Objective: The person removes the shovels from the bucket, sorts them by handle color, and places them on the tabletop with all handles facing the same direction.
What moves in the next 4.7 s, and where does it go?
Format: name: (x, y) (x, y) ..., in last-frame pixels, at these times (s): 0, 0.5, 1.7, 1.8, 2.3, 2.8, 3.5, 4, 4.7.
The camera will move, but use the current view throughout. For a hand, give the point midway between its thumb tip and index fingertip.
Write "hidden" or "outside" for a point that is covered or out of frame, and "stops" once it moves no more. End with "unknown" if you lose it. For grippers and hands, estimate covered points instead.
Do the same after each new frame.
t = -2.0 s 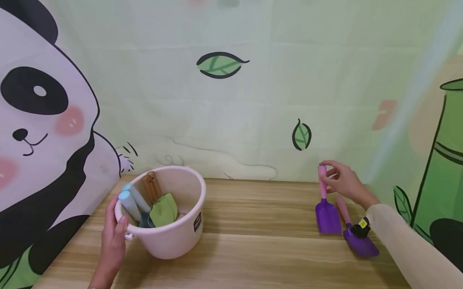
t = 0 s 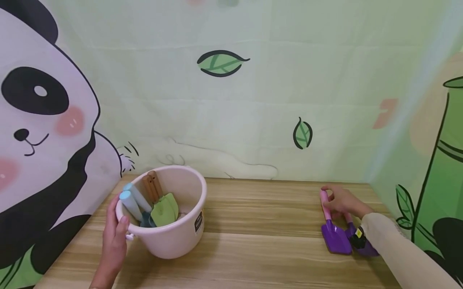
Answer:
right hand: (313, 193) (313, 195) (315, 192) (315, 190) (310, 184) (304, 176) (294, 165) (284, 152) (263, 143)

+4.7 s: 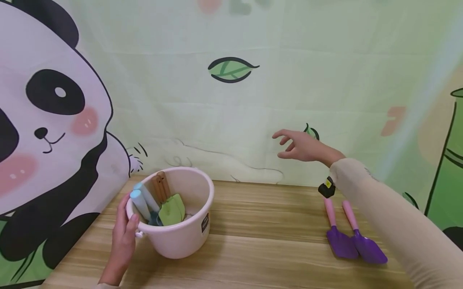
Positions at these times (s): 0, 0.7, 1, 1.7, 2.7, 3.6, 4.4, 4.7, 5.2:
right hand: (270, 147) (245, 142) (233, 141) (200, 149) (160, 171) (156, 183) (159, 186) (162, 185) (166, 173)

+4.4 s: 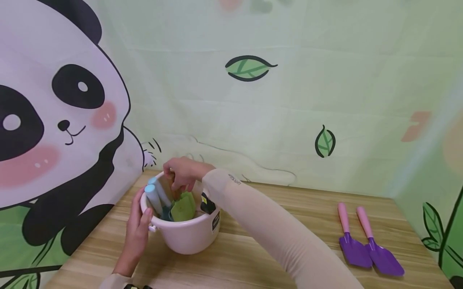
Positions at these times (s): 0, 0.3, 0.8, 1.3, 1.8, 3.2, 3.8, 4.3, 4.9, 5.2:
green shovel with wooden handle: (182, 196) (183, 194) (183, 189) (181, 175) (189, 153) (235, 141) (260, 145) (281, 150) (306, 161) (314, 167)
right hand: (173, 182) (175, 181) (180, 170) (182, 152) (191, 129) (233, 117) (257, 122) (277, 127) (301, 137) (308, 143)

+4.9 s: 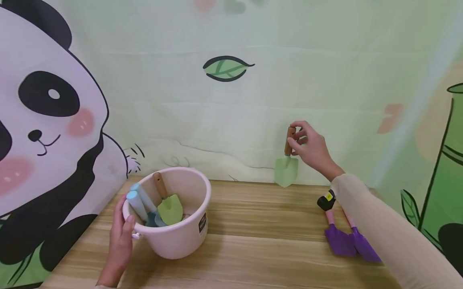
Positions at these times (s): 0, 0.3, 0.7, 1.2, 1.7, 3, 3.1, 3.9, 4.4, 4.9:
green shovel with wooden handle: (288, 157) (297, 163) (303, 172) (305, 186) (304, 200) (301, 219) (301, 219) (301, 220) (301, 221) (299, 225)
right hand: (282, 135) (289, 139) (294, 146) (295, 159) (292, 173) (288, 192) (288, 193) (287, 195) (287, 194) (291, 189)

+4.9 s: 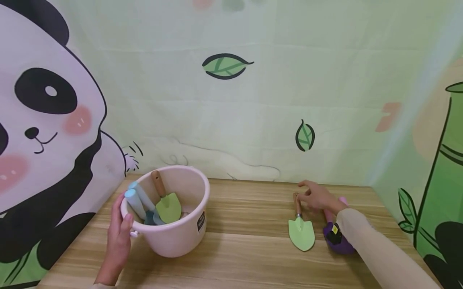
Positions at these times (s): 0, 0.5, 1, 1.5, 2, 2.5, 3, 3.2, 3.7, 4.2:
right hand: (290, 187) (286, 177) (274, 163) (261, 151) (250, 142) (237, 140) (214, 141) (206, 142) (186, 146) (168, 154)

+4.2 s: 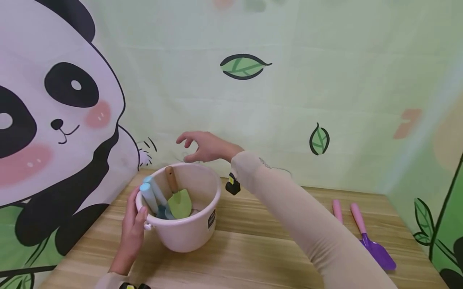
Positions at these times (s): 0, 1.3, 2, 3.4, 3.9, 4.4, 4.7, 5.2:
green shovel with wooden handle: (176, 193) (175, 193) (176, 194) (180, 172) (195, 154) (211, 146) (221, 143) (244, 146)
right hand: (183, 151) (166, 172) (168, 174) (183, 151) (197, 132) (212, 123) (222, 120) (243, 122)

